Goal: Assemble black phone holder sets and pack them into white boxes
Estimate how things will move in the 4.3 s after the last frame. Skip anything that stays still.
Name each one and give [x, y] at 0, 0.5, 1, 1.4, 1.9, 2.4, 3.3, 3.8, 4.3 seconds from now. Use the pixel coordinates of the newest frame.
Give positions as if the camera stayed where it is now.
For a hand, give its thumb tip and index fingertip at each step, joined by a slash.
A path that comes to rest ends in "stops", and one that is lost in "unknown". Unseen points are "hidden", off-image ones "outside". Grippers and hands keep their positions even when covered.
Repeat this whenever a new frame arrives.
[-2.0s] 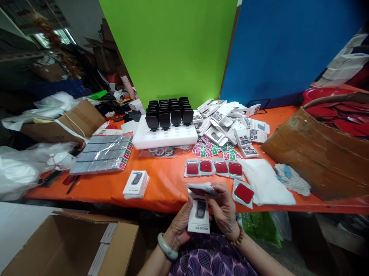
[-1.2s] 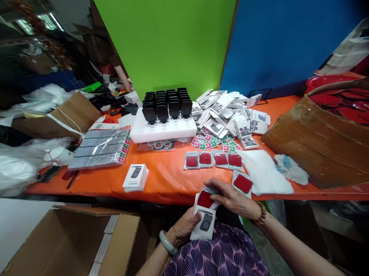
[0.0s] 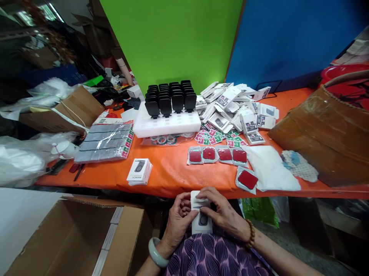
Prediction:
white product box: [201, 215] [209, 215] [209, 221] [209, 220] [209, 219] [207, 221] [175, 186] [141, 164] [137, 168]
left hand: [198, 211]/[191, 196] [207, 210]/[204, 200] [205, 205]/[203, 213] [206, 206]/[204, 208] [204, 201]/[202, 202] [202, 204]/[201, 205] [184, 192]/[175, 168] [145, 164]/[136, 157] [170, 169]/[161, 157]
right hand: [203, 208]/[197, 201] [213, 201]/[214, 207] [210, 206]/[212, 212] [211, 205]/[210, 210] [207, 200]/[210, 203] [205, 202]/[210, 207] [192, 189]/[192, 181] [223, 147]/[223, 144] [215, 121]/[221, 121]

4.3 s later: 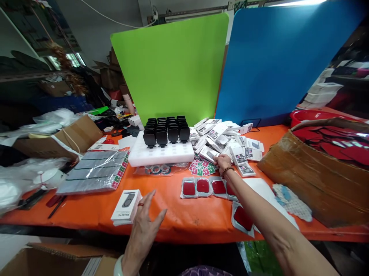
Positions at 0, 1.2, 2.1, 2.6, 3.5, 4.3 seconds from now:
white product box: [210, 155] [203, 253] [187, 244] [190, 243] [203, 256] [207, 273]
bagged red adhesive plate: [243, 219] [241, 221] [205, 242] [207, 241] [210, 230] [206, 254]
left hand: [163, 207]/[155, 191] [205, 236]/[210, 248] [196, 238]/[201, 230] [199, 240]/[202, 225] outside/[215, 247] outside/[202, 248]
right hand: [208, 154]/[214, 154] [240, 220]/[232, 206] [211, 266]/[204, 225] [210, 239]/[206, 221] [214, 227]/[204, 218] [207, 260]/[198, 238]

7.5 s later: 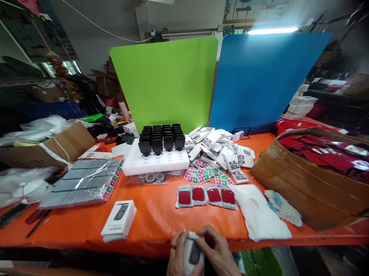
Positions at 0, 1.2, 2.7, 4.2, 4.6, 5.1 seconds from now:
white product box: [193, 254] [147, 220] stops
white product box: [232, 163] [181, 231] [183, 246] outside outside outside
bagged red adhesive plate: [184, 197] [184, 197] [203, 227] [197, 240] [202, 249] hidden
left hand: [193, 257]/[184, 229] [182, 223]/[185, 223] [192, 247]/[192, 237] outside outside outside
right hand: [194, 241]/[196, 245] [189, 219]/[187, 228] [201, 216]/[194, 209] [197, 232]/[191, 221] [201, 241]/[196, 228] outside/[196, 269]

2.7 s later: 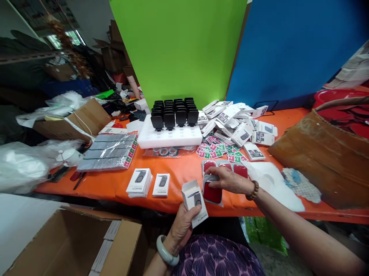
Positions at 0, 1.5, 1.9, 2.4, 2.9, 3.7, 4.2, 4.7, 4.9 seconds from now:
white product box: [195, 204] [208, 227] [212, 235] [211, 234] [208, 233] [207, 240] [207, 238] [208, 241] [203, 222]
bagged red adhesive plate: [213, 192] [208, 201] [212, 208] hidden hidden hidden hidden hidden hidden
left hand: [202, 206]/[202, 199] [217, 246]/[221, 230] [219, 265]/[225, 242] [217, 257]/[216, 230] [209, 241]/[196, 209] [201, 224]/[197, 221] [201, 222]/[198, 220] [203, 230]/[201, 229] [204, 220]/[199, 204]
right hand: [211, 184]/[205, 178] [207, 196]/[203, 187] [211, 202]/[207, 192] [210, 232]/[205, 222] [213, 226]/[212, 214] [206, 222]/[206, 222] [204, 218]/[206, 223] [206, 227]/[206, 228] [203, 209]/[204, 211]

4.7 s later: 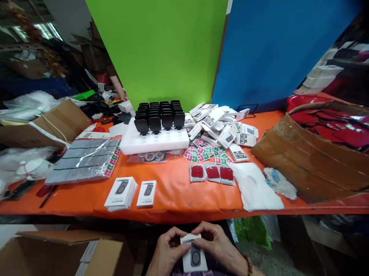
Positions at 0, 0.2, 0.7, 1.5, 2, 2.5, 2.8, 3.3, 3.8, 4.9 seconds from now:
white product box: [194, 255] [189, 233] [148, 190] [146, 194] stops
white product box: [238, 153] [238, 153] [237, 150] [184, 196] [171, 208] [185, 226] [178, 220] [166, 208] [178, 208] [182, 213]
bagged red adhesive plate: [197, 172] [197, 172] [197, 172] [197, 172] [197, 172] [197, 172] [196, 172] [195, 181] [194, 199] [199, 204]
left hand: [190, 242]/[188, 240] [192, 230]/[187, 212] [150, 192]/[145, 180] [183, 193]/[185, 185] [178, 208]/[181, 203] [195, 244]/[196, 231] [181, 214]/[188, 220] [168, 201]/[173, 195] [185, 201]/[189, 199] [188, 209]/[192, 211]
right hand: [193, 239]/[194, 239] [189, 219]/[192, 220] [229, 154]/[233, 148] [188, 206]/[184, 193] [182, 203]/[179, 207] [180, 199]/[187, 206] [196, 174]/[194, 168] [195, 178]/[195, 172] [191, 194]/[196, 189] [198, 199]/[195, 193]

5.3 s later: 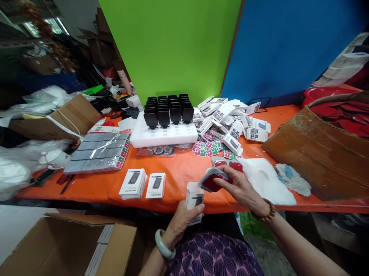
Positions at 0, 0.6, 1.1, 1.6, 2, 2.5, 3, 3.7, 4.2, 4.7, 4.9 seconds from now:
white product box: [195, 203] [203, 218] [207, 230] [207, 231] [207, 236] [208, 236] [208, 239] [207, 238] [164, 180] [156, 184] [156, 184]
bagged red adhesive plate: [213, 181] [204, 196] hidden hidden hidden hidden hidden hidden hidden hidden hidden
white product box: [232, 144] [232, 144] [232, 144] [232, 144] [232, 144] [232, 144] [232, 144] [232, 144] [232, 144] [227, 141] [205, 184]
left hand: [205, 204]/[203, 203] [212, 225]/[214, 217] [216, 244]/[217, 233] [203, 230]/[198, 215] [201, 223]/[204, 227] [204, 218]/[202, 216] [203, 220]/[202, 221] [203, 221]/[203, 221] [170, 183]/[164, 170] [175, 175]/[169, 169] [185, 176]/[196, 183]
right hand: [215, 179]/[212, 176] [204, 195]/[200, 189] [207, 224]/[203, 219] [210, 225]/[212, 213] [211, 224]/[211, 228] [209, 220]/[209, 218] [207, 221]/[208, 224] [206, 220]/[204, 222] [225, 147]/[229, 147] [226, 143]/[232, 143] [212, 178]/[213, 172]

